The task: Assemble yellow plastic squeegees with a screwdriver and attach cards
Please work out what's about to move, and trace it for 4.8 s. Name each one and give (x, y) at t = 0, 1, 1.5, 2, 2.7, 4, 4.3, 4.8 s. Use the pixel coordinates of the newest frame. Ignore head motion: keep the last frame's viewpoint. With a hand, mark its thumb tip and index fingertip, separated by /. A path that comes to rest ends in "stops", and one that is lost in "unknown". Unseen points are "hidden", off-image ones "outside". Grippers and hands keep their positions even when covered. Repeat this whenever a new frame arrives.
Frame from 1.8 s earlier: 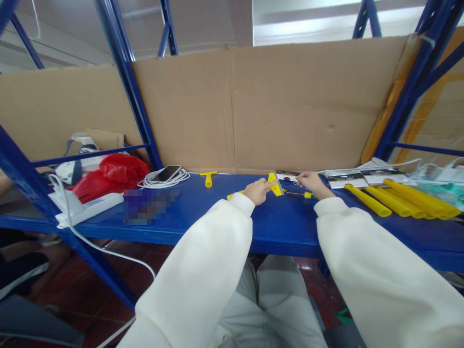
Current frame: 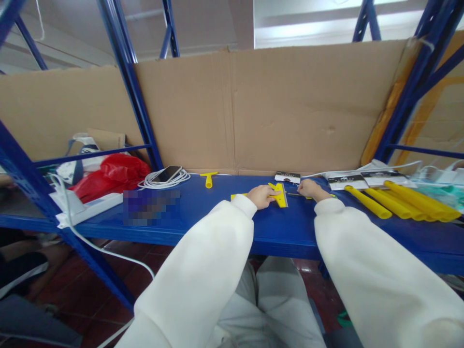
yellow plastic squeegee with long handle: (268, 195) (270, 196) (267, 189) (267, 187) (266, 188) (258, 189) stops
left hand: (273, 199)/(280, 195) (272, 199)/(279, 196) (270, 190)/(277, 183) (268, 189)/(274, 180) (263, 190)/(270, 179) (268, 186)/(267, 185) stops

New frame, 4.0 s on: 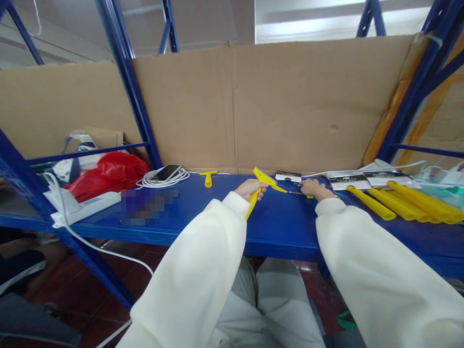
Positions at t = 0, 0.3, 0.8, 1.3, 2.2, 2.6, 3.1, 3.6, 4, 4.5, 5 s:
right hand: (301, 187)/(297, 185) (299, 184)/(295, 181) (297, 183)/(297, 184) (295, 185)/(292, 186) (272, 181)/(272, 181) (269, 184)/(271, 184) (271, 183)/(270, 184) (272, 182)/(270, 183) (276, 199)/(279, 200) (272, 204)/(276, 203) (281, 200)/(279, 201)

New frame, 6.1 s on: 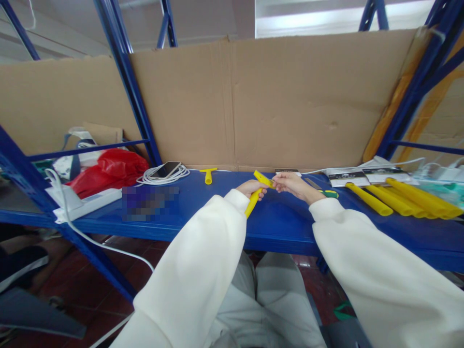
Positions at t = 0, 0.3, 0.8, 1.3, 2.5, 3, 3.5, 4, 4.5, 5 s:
green and yellow screwdriver: (327, 193) (327, 193) (327, 193) (327, 193) (327, 193) (317, 186) (308, 181) (302, 176) (298, 178) (294, 175)
left hand: (270, 188)/(269, 187) (268, 187)/(268, 186) (270, 186)/(270, 186) (270, 186)/(270, 185) (267, 184)/(267, 182) (261, 181)/(262, 179) stops

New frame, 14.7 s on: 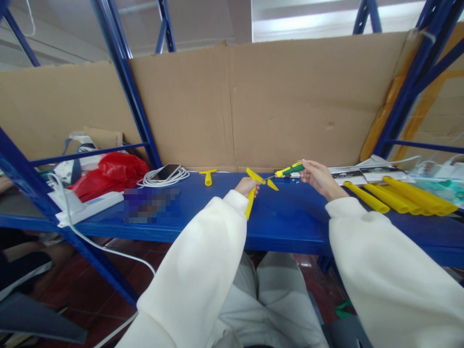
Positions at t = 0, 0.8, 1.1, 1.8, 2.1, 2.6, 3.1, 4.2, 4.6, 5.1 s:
right hand: (298, 158)/(299, 164) (297, 159)/(301, 166) (296, 161)/(299, 165) (297, 161)/(297, 164) (296, 160)/(301, 168) (294, 161)/(296, 166) (293, 162)/(300, 169) (292, 163)/(298, 168) (293, 163)/(296, 168) (290, 168)/(294, 166)

